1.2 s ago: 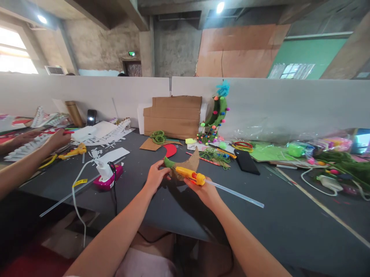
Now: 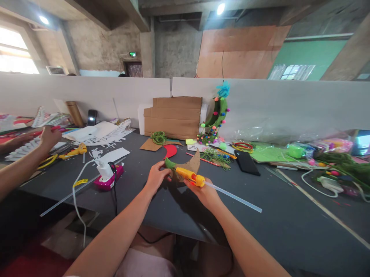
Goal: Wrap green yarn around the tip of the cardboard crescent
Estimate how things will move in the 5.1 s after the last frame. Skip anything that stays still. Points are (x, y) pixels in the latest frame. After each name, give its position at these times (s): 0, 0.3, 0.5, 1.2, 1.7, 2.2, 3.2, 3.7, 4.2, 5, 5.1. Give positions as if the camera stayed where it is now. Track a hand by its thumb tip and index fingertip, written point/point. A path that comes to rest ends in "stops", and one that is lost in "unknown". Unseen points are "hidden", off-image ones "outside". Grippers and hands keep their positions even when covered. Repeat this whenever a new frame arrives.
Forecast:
cardboard crescent with green yarn tip: (186, 167) (186, 167) (186, 167) (171, 158) (188, 170) (191, 168) (188, 188) (189, 187) (184, 231) outside outside
yellow hot glue gun: (192, 177) (192, 177) (192, 177) (201, 173) (202, 182) stops
left hand: (173, 169)/(174, 165) (172, 165)/(173, 163) (172, 165)/(173, 164) (159, 159)/(159, 156) (171, 169)/(172, 164) (175, 173)/(177, 167) (178, 176)/(182, 172) (177, 174)/(182, 168) (167, 182)/(173, 178) outside/(164, 242) outside/(166, 245)
right hand: (186, 180)/(186, 185) (185, 180)/(187, 185) (185, 179)/(186, 182) (198, 181)/(199, 179) (203, 172)/(207, 180) (177, 175)/(180, 176) (190, 173)/(186, 173) (190, 172)/(187, 175) (188, 196)/(188, 203) outside outside

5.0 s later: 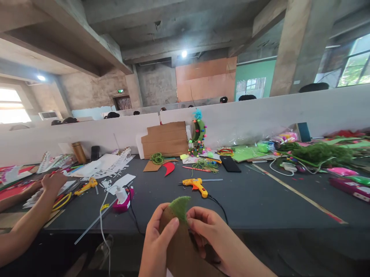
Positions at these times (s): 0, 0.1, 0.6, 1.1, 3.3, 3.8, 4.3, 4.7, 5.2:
cardboard crescent with green yarn tip: (182, 250) (183, 251) (182, 249) (180, 242) (159, 235) (181, 242) (186, 212) (186, 203) (183, 196)
yellow hot glue gun: (195, 185) (195, 185) (195, 185) (195, 185) (195, 185) (195, 185) (195, 185) (198, 182) (200, 167)
left hand: (178, 215)/(174, 208) (181, 219)/(176, 209) (184, 218)/(178, 210) (180, 209)/(173, 202) (169, 194)/(183, 203) (184, 215)/(189, 211) (184, 193)/(184, 193) (185, 187)/(184, 188) (181, 182)/(181, 183)
right hand: (183, 219)/(189, 227) (184, 221)/(189, 228) (185, 217)/(187, 223) (188, 215)/(185, 216) (187, 204)/(191, 208) (192, 203)/(194, 204) (189, 184)/(189, 187) (198, 182)/(198, 180) (198, 173)/(197, 172)

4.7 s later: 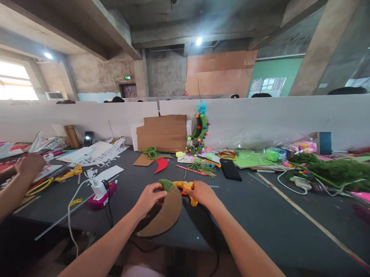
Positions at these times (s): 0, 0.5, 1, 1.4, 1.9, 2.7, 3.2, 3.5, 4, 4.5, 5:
cardboard crescent with green yarn tip: (166, 213) (166, 202) (173, 204) (172, 203) (161, 196) (161, 200) (161, 200) (161, 200) (160, 201) (163, 201) (161, 208)
yellow hot glue gun: (187, 188) (192, 170) (190, 171) (188, 172) (187, 175) (177, 182) (178, 182) (178, 182) (178, 183) (189, 176) (186, 185)
left hand: (169, 193)/(168, 193) (166, 186)/(167, 186) (174, 186)/(172, 187) (173, 182)/(171, 183) (163, 178)/(162, 179) (162, 177)/(163, 176) (162, 179)/(162, 181) (161, 180)/(162, 180) (161, 181)/(162, 181) (163, 183)/(164, 183) (162, 189)/(162, 190)
right hand: (188, 187)/(189, 184) (190, 176)/(189, 175) (184, 178)/(183, 175) (182, 179)/(180, 178) (183, 182)/(181, 182) (175, 186)/(175, 192) (175, 187)/(174, 191) (175, 187)/(174, 190) (175, 187)/(175, 192) (182, 181)/(182, 180) (186, 182)/(188, 185)

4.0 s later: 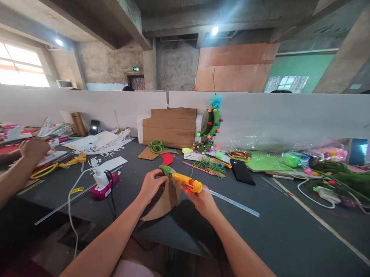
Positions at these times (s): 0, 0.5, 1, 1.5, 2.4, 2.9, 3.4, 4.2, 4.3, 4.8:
cardboard crescent with green yarn tip: (166, 199) (168, 200) (166, 208) (169, 212) (168, 214) stops
yellow hot glue gun: (188, 183) (200, 176) (195, 185) (198, 183) stops
left hand: (168, 177)/(168, 178) (170, 180)/(171, 180) (169, 187)/(168, 188) (173, 190)/(174, 190) (173, 192)/(178, 190) (171, 193)/(177, 192) (170, 193)/(173, 195) (173, 191)/(174, 194) (173, 191)/(174, 194) (169, 195)/(175, 194)
right hand: (183, 186)/(182, 191) (190, 180)/(190, 178) (194, 182)/(196, 185) (184, 189)/(181, 193) (185, 185)/(185, 190) (183, 188)/(184, 192) stops

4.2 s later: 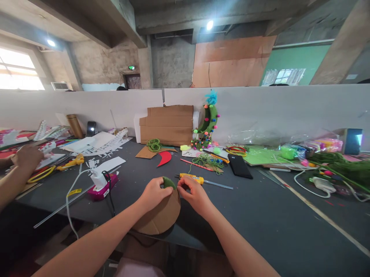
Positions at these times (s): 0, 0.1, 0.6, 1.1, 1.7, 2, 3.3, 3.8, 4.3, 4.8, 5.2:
cardboard crescent with green yarn tip: (164, 214) (164, 214) (164, 212) (164, 212) (164, 212) (164, 213) (173, 193) (167, 192) (159, 191) (165, 181) (181, 170)
left hand: (170, 188)/(171, 191) (170, 188)/(171, 191) (166, 192)/(172, 191) (163, 194)/(170, 191) (174, 188)/(174, 190) (173, 188)/(173, 191) (178, 173)/(177, 174) (170, 172)/(168, 174) (162, 175)/(160, 177) (164, 173)/(162, 167) (165, 178)/(169, 175)
right hand: (179, 187)/(180, 190) (179, 187)/(180, 190) (180, 186)/(181, 190) (179, 187)/(180, 190) (180, 186)/(181, 190) (179, 187)/(180, 190) (182, 175)/(182, 176) (176, 172)/(175, 173) (167, 174)/(165, 176) (173, 173)/(171, 176) (165, 189)/(160, 186)

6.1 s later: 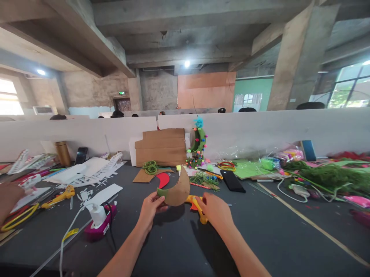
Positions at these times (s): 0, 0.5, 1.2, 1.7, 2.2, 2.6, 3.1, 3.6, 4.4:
cardboard crescent with green yarn tip: (177, 193) (173, 194) (173, 196) (175, 200) (169, 189) (170, 191) (173, 195) (169, 190) (170, 191)
yellow hot glue gun: (196, 204) (200, 197) (194, 200) (191, 205) (199, 201) (196, 200) (196, 204) stops
left hand: (167, 197)/(167, 193) (162, 198)/(162, 194) (162, 199)/(164, 196) (163, 198)/(165, 196) (155, 194)/(157, 193) (156, 195)/(159, 193) (160, 199)/(161, 195) (158, 197)/(158, 193) (158, 196)/(159, 194)
right hand: (196, 199)/(200, 207) (201, 201)/(203, 199) (190, 208)/(187, 204) (185, 207)/(186, 211) (191, 203)/(190, 201) (197, 205)/(199, 203) (199, 205)/(202, 203) (188, 192)/(188, 187) (177, 184)/(177, 180)

